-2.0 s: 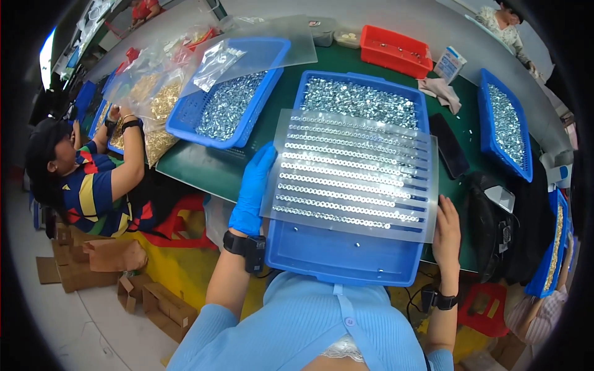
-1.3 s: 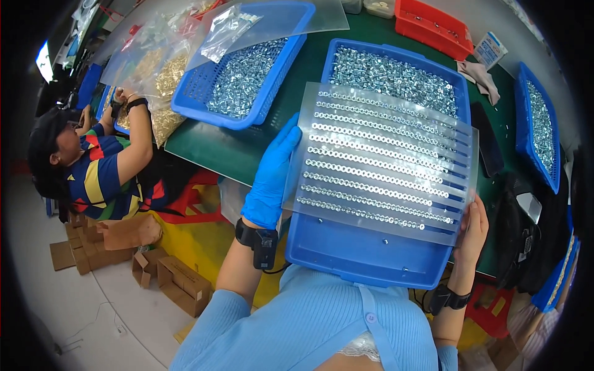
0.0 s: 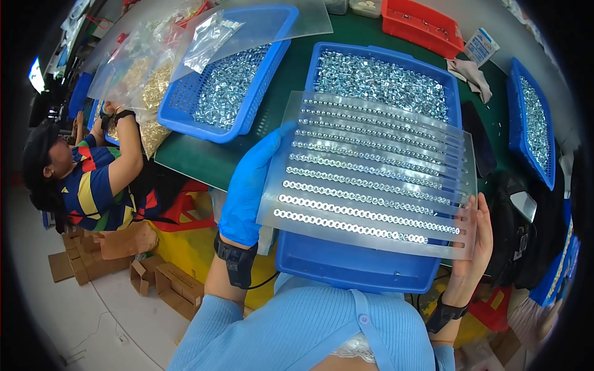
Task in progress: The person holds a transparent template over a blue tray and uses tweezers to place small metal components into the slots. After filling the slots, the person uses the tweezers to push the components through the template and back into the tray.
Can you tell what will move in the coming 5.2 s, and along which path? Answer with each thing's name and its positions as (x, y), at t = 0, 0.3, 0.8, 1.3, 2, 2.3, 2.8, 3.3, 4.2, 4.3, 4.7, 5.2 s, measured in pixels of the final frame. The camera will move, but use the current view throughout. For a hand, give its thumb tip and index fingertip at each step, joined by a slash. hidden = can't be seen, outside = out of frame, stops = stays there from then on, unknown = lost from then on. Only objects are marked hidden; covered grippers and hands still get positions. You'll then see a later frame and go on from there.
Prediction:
transparent slotted template with rows of metal nuts: (373, 172) (373, 174) (376, 176) (377, 183) (375, 178) (375, 179) (376, 174) (370, 173) (378, 182) (379, 184) (379, 186) (369, 184)
metal tweezers: hidden hidden hidden hidden hidden hidden (464, 208) (464, 208) (488, 207) (490, 207) (490, 211) (514, 203)
left hand: (276, 138)/(298, 128) (275, 139)/(297, 129) (276, 143)/(295, 130) (276, 149)/(283, 129) (279, 151)/(281, 128) (272, 150)/(270, 123) (272, 148)/(277, 127) (268, 149)/(281, 138) (273, 157)/(277, 131) (273, 161)/(278, 134) (271, 170)/(293, 152) (271, 165)/(289, 142)
right hand: (481, 212)/(478, 194) (480, 214)/(477, 194) (480, 217)/(476, 198) (476, 222)/(470, 201) (465, 218)/(460, 202) (458, 218)/(454, 202) (457, 207)/(457, 194) (457, 228)/(463, 215) (478, 220)/(476, 205) (481, 220)/(480, 203) (482, 227)/(480, 209) (511, 225)/(516, 200)

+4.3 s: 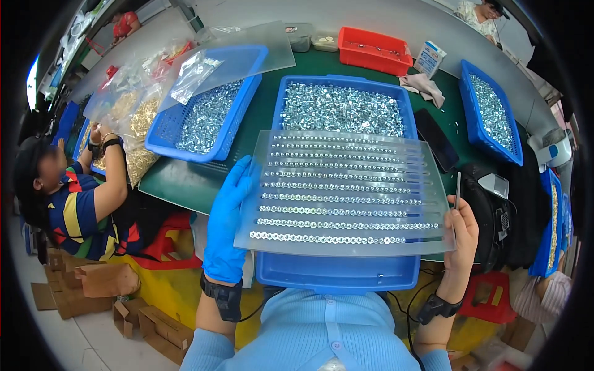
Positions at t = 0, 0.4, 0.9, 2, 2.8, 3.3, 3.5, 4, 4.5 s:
transparent slotted template with rows of metal nuts: (346, 191) (346, 193) (335, 191) (326, 191) (336, 195) (341, 198) stops
metal tweezers: (458, 193) (459, 196) (478, 178) (344, 142) (392, 146) (423, 154) (440, 160) (405, 148) (417, 149)
left hand: (248, 178)/(252, 158) (247, 187)/(266, 172) (246, 181)/(262, 164) (246, 183)/(260, 163) (245, 183)/(258, 165) (244, 184)/(252, 163) stops
right hand: (453, 208)/(448, 195) (455, 214)/(449, 200) (482, 201)/(481, 178) (361, 144)/(342, 135) (409, 151)/(393, 140) (443, 163)/(432, 149) (449, 168)/(442, 153) (415, 154)/(405, 142) (427, 157)/(418, 145)

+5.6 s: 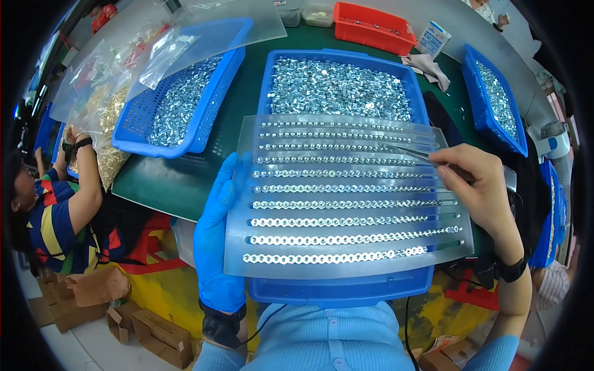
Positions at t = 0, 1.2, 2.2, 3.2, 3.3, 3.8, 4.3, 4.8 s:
metal tweezers: (422, 157) (296, 176) (371, 171) (414, 174) (418, 174) (439, 179) (453, 181) (453, 184)
right hand: (441, 171)/(433, 157) (318, 204)/(299, 180) (390, 192)/(375, 169) (429, 198)/(424, 173) (432, 198)/(427, 173) (448, 200)/(445, 176) (460, 203)/(458, 179) (460, 205)/(461, 180)

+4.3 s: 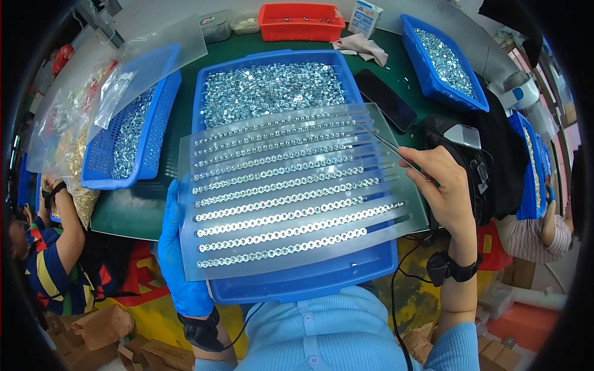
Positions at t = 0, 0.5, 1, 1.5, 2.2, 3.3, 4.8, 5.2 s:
transparent slotted template with rows of metal nuts: (293, 188) (293, 189) (282, 186) (268, 186) (272, 188) (282, 191) (290, 190) (292, 190)
metal tweezers: (397, 152) (398, 155) (295, 183) (226, 193) (274, 179) (324, 171) (376, 166) (394, 165)
right hand: (411, 173)/(402, 148) (413, 175)/(406, 149) (324, 201)/(304, 175) (258, 213)/(229, 195) (302, 197)/(279, 176) (350, 191)/(334, 168) (394, 186)/(386, 162) (407, 183)/(400, 159)

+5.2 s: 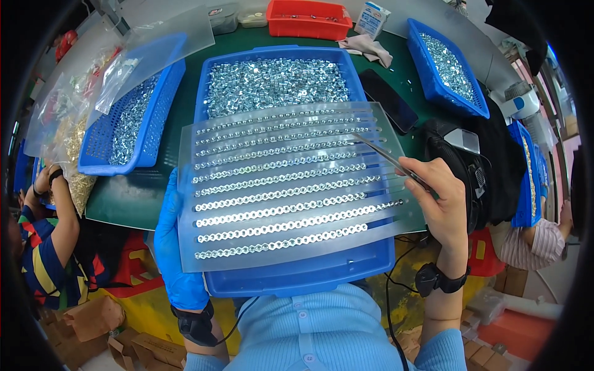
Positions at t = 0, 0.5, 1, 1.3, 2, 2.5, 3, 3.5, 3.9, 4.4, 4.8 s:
transparent slotted template with rows of metal nuts: (292, 184) (293, 183) (286, 184) (279, 178) (270, 178) (277, 179) (280, 180) (283, 182) (286, 182) stops
metal tweezers: (395, 163) (407, 161) (343, 173) (252, 197) (254, 189) (292, 186) (322, 180) (351, 177) (363, 175) (382, 176) (395, 174)
right hand: (407, 182)/(402, 158) (420, 182)/(415, 157) (366, 196)/(357, 168) (285, 220)/(260, 196) (283, 209)/(258, 188) (318, 207)/(299, 183) (348, 202)/(330, 179) (374, 199)/(359, 175) (385, 197)/(373, 175) (398, 196)/(389, 172) (410, 196)/(402, 171)

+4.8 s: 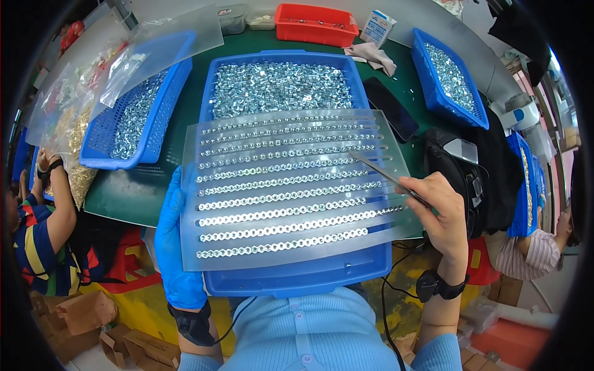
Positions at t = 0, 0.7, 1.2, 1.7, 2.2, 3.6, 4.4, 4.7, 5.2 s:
metal tweezers: (394, 181) (410, 181) (415, 183) (397, 183) (398, 183) (372, 197) (409, 193) (413, 194) (414, 184)
right hand: (409, 203)/(402, 178) (422, 201)/(418, 178) (425, 202)/(421, 177) (412, 205)/(406, 180) (412, 209)/(407, 184) (388, 218)/(381, 193) (422, 216)/(418, 192) (423, 215)/(420, 192) (429, 209)/(423, 185)

